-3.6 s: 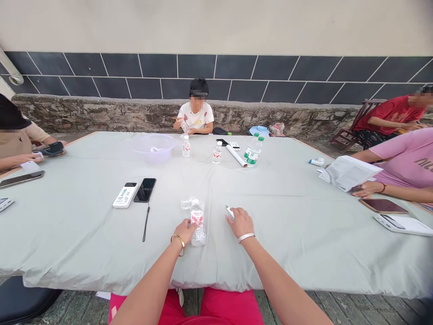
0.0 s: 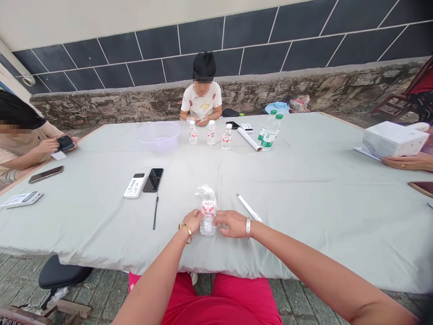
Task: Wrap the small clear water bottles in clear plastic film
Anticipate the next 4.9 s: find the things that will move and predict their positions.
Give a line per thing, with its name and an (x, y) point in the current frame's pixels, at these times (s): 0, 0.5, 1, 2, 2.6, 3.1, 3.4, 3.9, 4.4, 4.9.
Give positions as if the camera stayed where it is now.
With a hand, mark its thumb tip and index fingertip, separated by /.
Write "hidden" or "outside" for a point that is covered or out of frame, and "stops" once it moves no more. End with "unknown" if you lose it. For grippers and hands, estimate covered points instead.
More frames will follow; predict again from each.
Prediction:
small clear water bottle with red label: (208, 214) (210, 216) (208, 217) (194, 215) (185, 214) (179, 213) (177, 212) (159, 206) (195, 211) (207, 213)
clear plastic film piece: (206, 200) (212, 203) (217, 223) (209, 224) (203, 223) (198, 218) (201, 223) (199, 220) (213, 223) (189, 214)
left hand: (203, 210)/(202, 218) (204, 212)/(204, 218) (200, 211)/(202, 214) (196, 214)/(192, 203) (185, 212)/(183, 202) (177, 209)/(175, 202) (176, 210)/(170, 202) (163, 204)/(159, 201) (196, 210)/(194, 204) (207, 226)/(200, 204)
right hand: (222, 229)/(216, 227) (217, 238)/(215, 234) (229, 243)/(224, 236) (223, 221)/(218, 212) (220, 217)/(207, 212) (213, 214)/(216, 204) (218, 215)/(219, 204) (221, 216)/(220, 208) (220, 208)/(219, 204) (203, 207)/(203, 210)

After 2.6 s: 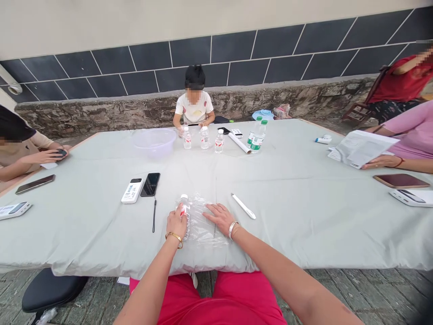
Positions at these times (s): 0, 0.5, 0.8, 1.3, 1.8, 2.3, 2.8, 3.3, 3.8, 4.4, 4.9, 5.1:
small clear water bottle with red label: (183, 215) (178, 215) (176, 214) (158, 209) (194, 212) (205, 213) (214, 208) (219, 212) (222, 214) (228, 191) (226, 156) (227, 155)
clear plastic film piece: (202, 222) (197, 218) (199, 223) (197, 220) (211, 222) (187, 215) (195, 201) (198, 208) (201, 216) (200, 213) (185, 202) (184, 202)
left hand: (183, 213)/(181, 204) (175, 211)/(173, 205) (175, 212)/(168, 205) (162, 205)/(158, 204) (195, 210)/(192, 205) (205, 224)/(198, 204) (209, 231)/(204, 209) (208, 232)/(203, 208) (208, 230)/(200, 206) (207, 222)/(198, 205) (193, 218)/(187, 206) (189, 219)/(190, 206)
right hand: (217, 216)/(204, 212) (211, 214)/(213, 204) (215, 215)/(215, 205) (218, 215)/(216, 208) (217, 207)/(215, 204) (201, 207)/(200, 210) (216, 194)/(214, 193) (222, 189)/(224, 194) (225, 193)/(223, 190) (233, 179)/(233, 175) (227, 147)/(227, 144) (225, 147)/(227, 141)

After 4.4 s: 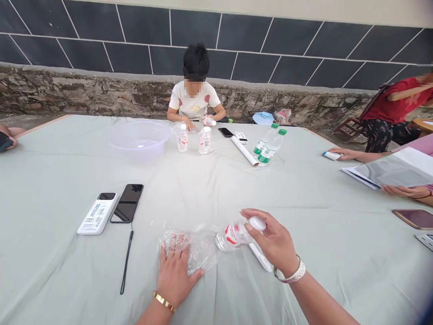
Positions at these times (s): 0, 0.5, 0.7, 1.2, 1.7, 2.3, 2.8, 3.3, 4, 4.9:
white utility knife: (260, 257) (260, 257) (260, 257) (260, 257) (260, 257) (260, 257) (260, 257) (260, 257) (260, 257) (245, 237)
small clear water bottle with red label: (237, 235) (231, 170) (233, 168) (233, 168) (233, 168) (233, 168) (228, 157) (229, 150) stops
clear plastic film piece: (191, 247) (172, 228) (170, 229) (192, 250) (185, 214) (192, 219) (187, 217) (142, 135) hidden hidden
small clear water bottle with red label: (205, 140) (205, 140) (205, 140) (205, 140) (205, 140) (205, 140) (205, 140) (205, 140) (207, 155) (191, 259)
clear plastic film piece: (205, 140) (205, 140) (205, 140) (205, 140) (205, 140) (205, 140) (205, 140) (205, 140) (207, 155) (195, 269)
left hand: (200, 267)/(189, 237) (182, 257)/(175, 238) (176, 259)/(179, 237) (186, 248)/(197, 243) (179, 203)/(175, 203) (191, 208)/(187, 203) (184, 206)/(183, 207) (147, 132)/(144, 132) (174, 204)/(175, 202) (184, 238)/(191, 235)
right hand: (248, 220)/(246, 211) (234, 158)/(234, 154) (231, 158)/(233, 150) (204, 271)/(188, 257) (197, 237)/(200, 238) (208, 214)/(207, 197) (222, 166)/(230, 166) (225, 163)/(230, 164) (201, 165)/(207, 159) (247, 241)/(249, 236)

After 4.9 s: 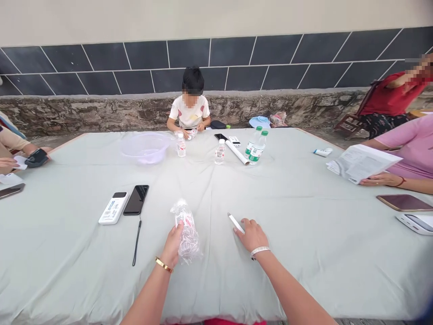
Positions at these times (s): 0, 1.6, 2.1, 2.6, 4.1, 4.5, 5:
small clear water bottle with red label: (185, 230) (190, 238) (192, 240) (193, 239) (187, 233) (205, 238) (217, 238)
clear plastic film piece: (189, 237) (199, 246) (204, 248) (207, 252) (173, 239) (180, 236) (184, 241)
left hand: (182, 220)/(189, 222) (188, 227)/(182, 222) (188, 230)/(185, 232) (196, 240)/(190, 224) (205, 255)/(195, 225) (176, 251)/(174, 235) (167, 241)/(170, 234)
right hand: (237, 226)/(240, 223) (207, 227)/(208, 234) (214, 227)/(213, 233) (219, 232)/(219, 239) (189, 224)/(179, 219) (211, 235)/(209, 222) (212, 239)/(223, 220)

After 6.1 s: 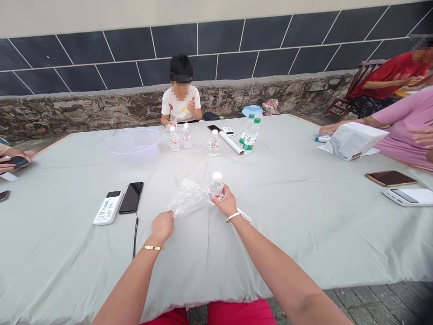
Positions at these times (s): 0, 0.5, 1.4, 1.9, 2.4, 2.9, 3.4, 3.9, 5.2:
small clear water bottle with red label: (216, 187) (218, 183) (218, 183) (217, 181) (206, 166) (202, 139) stops
clear plastic film piece: (187, 199) (183, 210) (185, 216) (161, 194) (138, 141) hidden hidden hidden hidden
small clear water bottle with red label: (186, 136) (186, 136) (186, 136) (186, 136) (186, 136) (186, 136) (186, 137) (188, 151) (198, 227)
clear plastic film piece: (186, 136) (186, 136) (186, 136) (186, 136) (186, 136) (186, 136) (186, 137) (187, 151) (196, 227)
left hand: (171, 218)/(173, 214) (174, 232)/(175, 237) (179, 212)/(180, 220) (166, 191)/(165, 187) (141, 141)/(138, 138) (163, 157)/(162, 155) unknown
right hand: (212, 197)/(218, 184) (217, 194)/(223, 182) (190, 213)/(188, 214) (215, 198)/(216, 191) (203, 175)/(208, 171) (200, 146)/(209, 145) (186, 147)/(194, 142) (187, 164)/(193, 158) (197, 240)/(199, 222)

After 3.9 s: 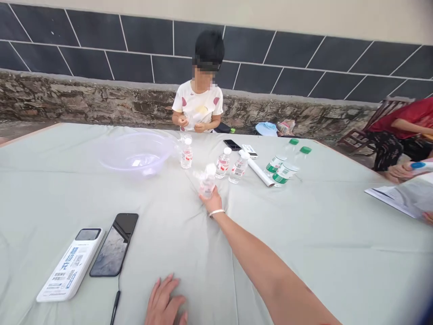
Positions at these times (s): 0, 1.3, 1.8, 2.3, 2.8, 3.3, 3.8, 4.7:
white utility knife: outside outside outside (281, 310) outside (280, 298) (289, 311) (289, 311)
small clear water bottle with red label: (208, 181) outside outside outside outside outside outside outside
clear plastic film piece: (206, 181) outside outside outside outside outside outside outside
left hand: (180, 308)/(184, 304) outside outside/(210, 310) outside outside/(207, 313) outside/(201, 322) outside/(208, 314) outside/(203, 291)
right hand: (200, 194)/(208, 185) outside/(218, 321) outside (283, 303)/(278, 297) outside (291, 311)/(277, 289) (218, 312)/(221, 302) (240, 319)/(231, 297)

